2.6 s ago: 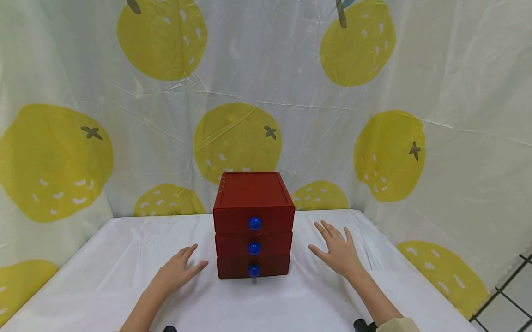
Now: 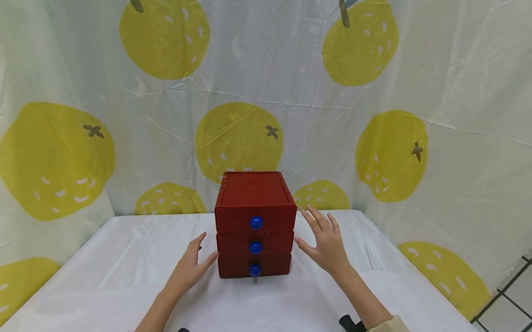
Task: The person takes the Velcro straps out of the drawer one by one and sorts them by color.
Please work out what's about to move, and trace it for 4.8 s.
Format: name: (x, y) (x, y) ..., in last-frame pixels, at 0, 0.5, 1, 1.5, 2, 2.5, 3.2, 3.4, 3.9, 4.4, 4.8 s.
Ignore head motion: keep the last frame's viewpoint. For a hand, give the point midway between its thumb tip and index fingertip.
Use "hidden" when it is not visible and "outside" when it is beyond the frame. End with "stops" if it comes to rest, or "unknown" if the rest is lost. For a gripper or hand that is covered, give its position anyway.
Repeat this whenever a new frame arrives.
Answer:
right hand: (306, 225) (299, 226) (294, 226) (289, 226) (281, 227) (276, 228) (270, 228) (268, 228) (262, 227) (257, 225) (253, 227)

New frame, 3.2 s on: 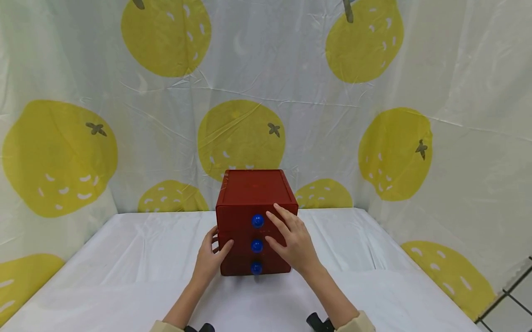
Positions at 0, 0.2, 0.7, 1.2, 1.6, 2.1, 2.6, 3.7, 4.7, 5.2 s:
right hand: (271, 226) (269, 227) (263, 226) (258, 223) (254, 226) (256, 226) (257, 226) (257, 228) (257, 234) (258, 237)

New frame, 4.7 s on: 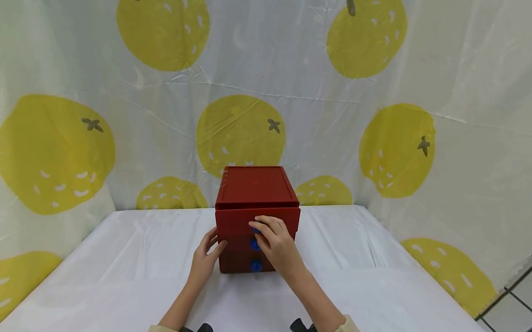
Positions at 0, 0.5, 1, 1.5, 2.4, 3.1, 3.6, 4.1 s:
red plastic top drawer with blue knob: (257, 221) (258, 224) (258, 225) (258, 228) (259, 232) (259, 235) (260, 237) (260, 241)
right hand: (257, 233) (258, 236) (258, 238) (259, 240) (260, 245) (260, 250) (261, 252) (262, 255)

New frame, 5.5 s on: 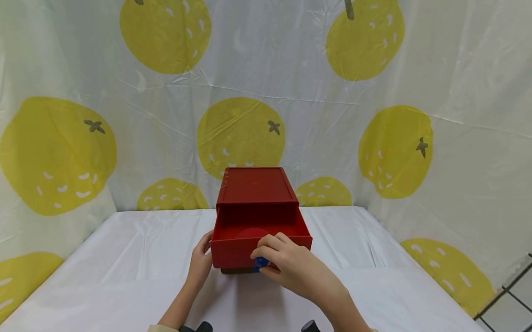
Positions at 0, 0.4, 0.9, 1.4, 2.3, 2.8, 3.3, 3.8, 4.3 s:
right hand: (263, 268) (263, 265) (265, 258) (267, 252) (274, 228) (276, 226) stops

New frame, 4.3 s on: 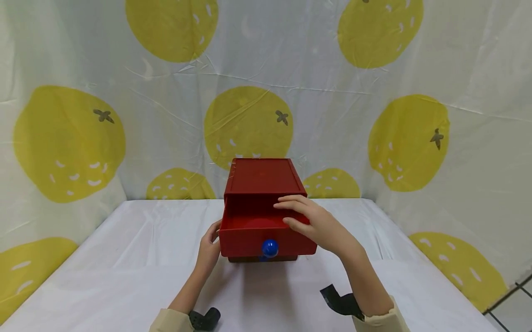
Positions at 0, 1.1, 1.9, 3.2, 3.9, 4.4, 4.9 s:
right hand: (285, 215) (272, 229) (270, 231) (267, 235) (268, 235) (266, 233) (268, 230)

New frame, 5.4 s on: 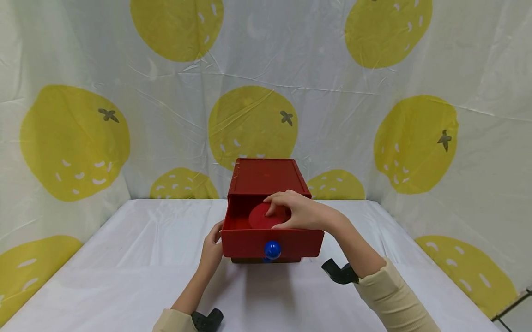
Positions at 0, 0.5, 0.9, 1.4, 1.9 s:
red Velcro strap roll: (268, 217) (272, 214) (277, 208) (288, 198) (305, 192)
right hand: (274, 225) (279, 221) (285, 217) (295, 208) (311, 202)

